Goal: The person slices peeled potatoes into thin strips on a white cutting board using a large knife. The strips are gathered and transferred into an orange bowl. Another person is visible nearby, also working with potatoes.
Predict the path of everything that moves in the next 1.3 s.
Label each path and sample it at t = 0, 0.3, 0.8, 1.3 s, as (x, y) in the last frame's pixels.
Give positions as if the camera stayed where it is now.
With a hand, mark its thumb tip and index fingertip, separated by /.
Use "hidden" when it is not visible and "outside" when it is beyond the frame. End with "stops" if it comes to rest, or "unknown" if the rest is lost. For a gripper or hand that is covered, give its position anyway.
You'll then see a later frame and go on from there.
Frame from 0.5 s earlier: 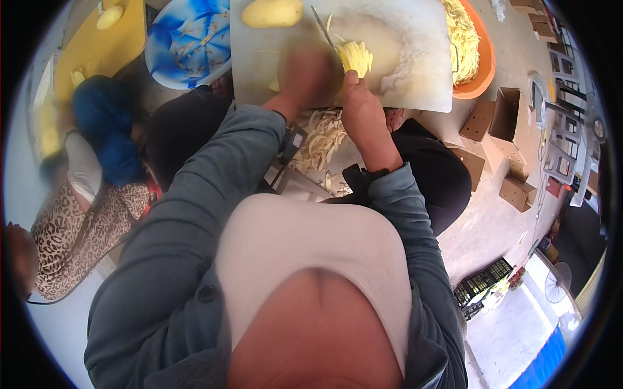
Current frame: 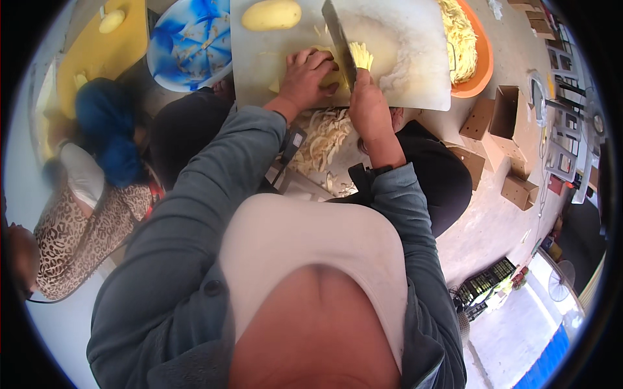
large kitchen knife: (342, 45) (332, 47) stops
right hand: (357, 93)/(359, 79) (356, 97)/(355, 84) (345, 92)/(346, 80) (353, 94)/(356, 83)

